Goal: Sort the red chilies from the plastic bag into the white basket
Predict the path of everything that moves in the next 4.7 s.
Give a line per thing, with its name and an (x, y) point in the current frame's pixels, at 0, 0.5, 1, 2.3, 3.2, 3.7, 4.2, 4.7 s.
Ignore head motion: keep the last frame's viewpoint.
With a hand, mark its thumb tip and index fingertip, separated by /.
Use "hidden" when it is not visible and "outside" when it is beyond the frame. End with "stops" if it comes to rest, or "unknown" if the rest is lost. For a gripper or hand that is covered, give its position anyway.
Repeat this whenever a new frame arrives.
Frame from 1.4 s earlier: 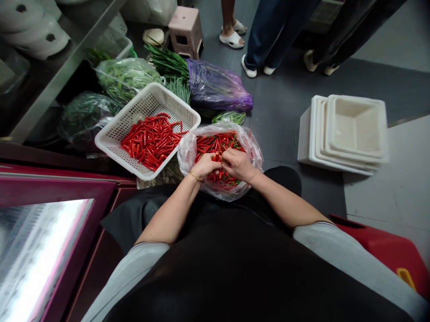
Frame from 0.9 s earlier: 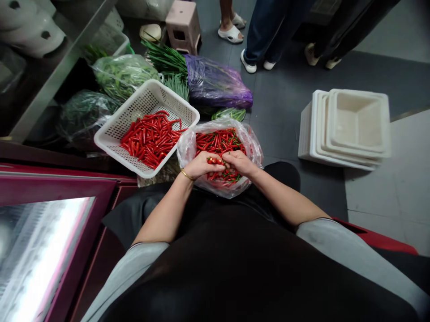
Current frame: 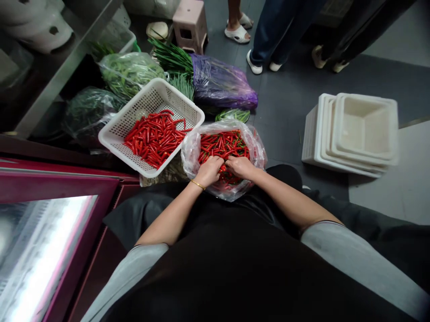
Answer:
handful of red chilies: (220, 167) (195, 153) (211, 152) (198, 148) (208, 152) (210, 150) (200, 147) (216, 159)
left hand: (219, 171)/(221, 169) (207, 150)/(203, 150) (222, 156)/(216, 154) (210, 152)/(203, 148) (219, 156)/(212, 151) (222, 157)/(216, 151) (212, 152)/(208, 145) (227, 165)/(224, 157)
right hand: (224, 168)/(226, 168) (224, 158)/(222, 159) (221, 149)/(222, 151) (218, 165)/(218, 166) (224, 153)/(226, 158) (218, 152)/(224, 157) (217, 166)/(221, 164) (231, 141)/(230, 148)

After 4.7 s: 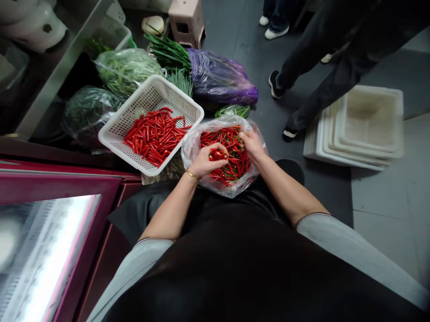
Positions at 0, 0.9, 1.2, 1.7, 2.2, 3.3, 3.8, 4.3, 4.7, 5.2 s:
handful of red chilies: (217, 156) (206, 156) (203, 156) (209, 145) hidden hidden hidden hidden hidden hidden
handful of red chilies: hidden hidden hidden hidden hidden hidden hidden (201, 147) (213, 147) (208, 153)
right hand: (232, 138)/(231, 145) (221, 155)/(225, 163) (223, 167)/(224, 164) (218, 141)/(221, 144) (230, 146)/(232, 145) (223, 151)/(222, 157) (234, 143)/(233, 144) (222, 149)/(225, 148) (223, 133)/(222, 145) (224, 152)/(226, 154)

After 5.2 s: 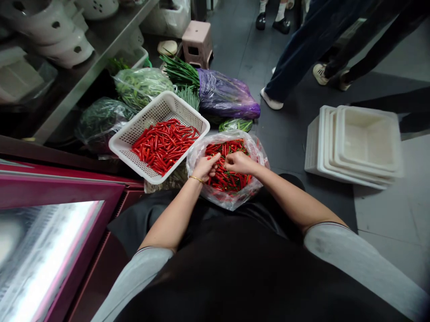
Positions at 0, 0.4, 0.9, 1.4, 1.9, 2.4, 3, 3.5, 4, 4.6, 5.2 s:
handful of red chilies: (212, 165) (205, 169) (202, 159) (198, 158) (212, 155) (195, 162) (217, 168) (217, 164) (213, 165) (198, 162) (208, 163)
left hand: (223, 153)/(215, 162) (213, 164)/(210, 167) (215, 160)/(211, 161) (203, 159)/(203, 160) (221, 159)/(219, 159) (194, 147)/(197, 155) (226, 167)/(221, 168) (228, 171)/(223, 171) (226, 165)/(215, 169) (214, 163)/(205, 166) (222, 166)/(214, 170)
right hand: (227, 164)/(229, 167) (223, 164)/(225, 172) (222, 153)/(225, 157) (208, 163)/(207, 162) (221, 162)/(221, 166) (214, 178)/(218, 169) (220, 158)/(223, 161) (222, 154)/(218, 161) (219, 157)/(223, 159) (245, 140)/(244, 153) (223, 161)/(227, 167)

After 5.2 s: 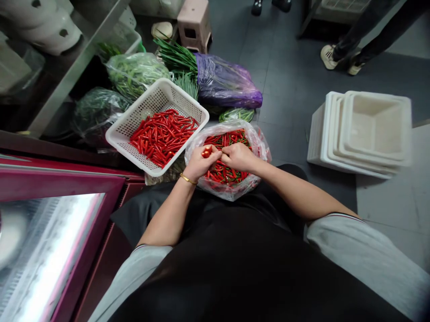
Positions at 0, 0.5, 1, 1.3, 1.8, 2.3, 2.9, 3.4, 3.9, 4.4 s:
left hand: (221, 155)/(214, 160) (225, 164)/(219, 160) (217, 149)/(212, 153) (216, 153)/(212, 154) (216, 153)/(207, 159) unknown
right hand: (223, 151)/(227, 158) (225, 160)/(227, 163) (217, 160)/(222, 168) (221, 163)/(221, 169) (227, 160)/(225, 159) (219, 148)/(215, 146) (216, 159)/(219, 166) (226, 169)/(223, 168) (217, 160)/(218, 162) (222, 168)/(222, 169)

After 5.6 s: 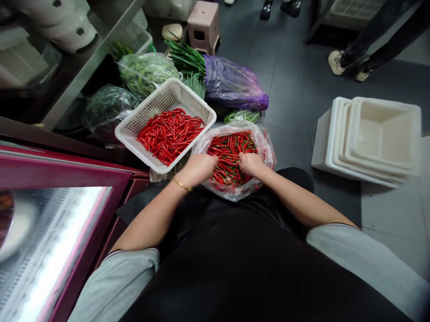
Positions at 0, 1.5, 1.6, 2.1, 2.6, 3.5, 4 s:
handful of red chilies: hidden hidden hidden (226, 160) (211, 152) (221, 161) (222, 165)
left hand: (214, 164)/(214, 166) (233, 160)/(227, 164) (226, 157)/(224, 161) (233, 163)/(232, 164) (220, 149)/(218, 155) (230, 165)/(224, 165) (232, 167)/(221, 169)
right hand: (235, 160)/(237, 160) (234, 151)/(233, 150) (233, 149)/(233, 149) (233, 152)/(234, 159) (229, 144)/(230, 146) (225, 159)/(228, 162) (229, 157)/(229, 156)

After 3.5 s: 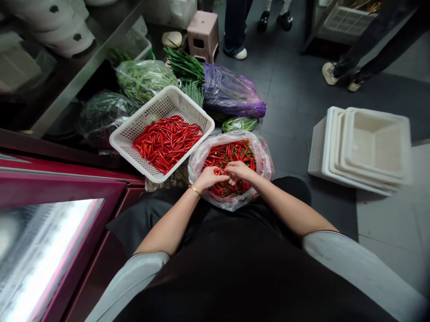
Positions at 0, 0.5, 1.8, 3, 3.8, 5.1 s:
handful of red chilies: (219, 173) (220, 176) (213, 163) (234, 157) (220, 156) hidden
left hand: (228, 177)/(221, 176) (230, 179)/(219, 180) (224, 165)/(219, 168) (235, 161)/(233, 160) (234, 158)/(227, 156) (229, 171)/(229, 172)
right hand: (222, 170)/(226, 173) (227, 168)/(226, 167) (224, 162)/(227, 172) (242, 158)/(246, 159) (233, 158)/(238, 165) (246, 162)/(244, 162)

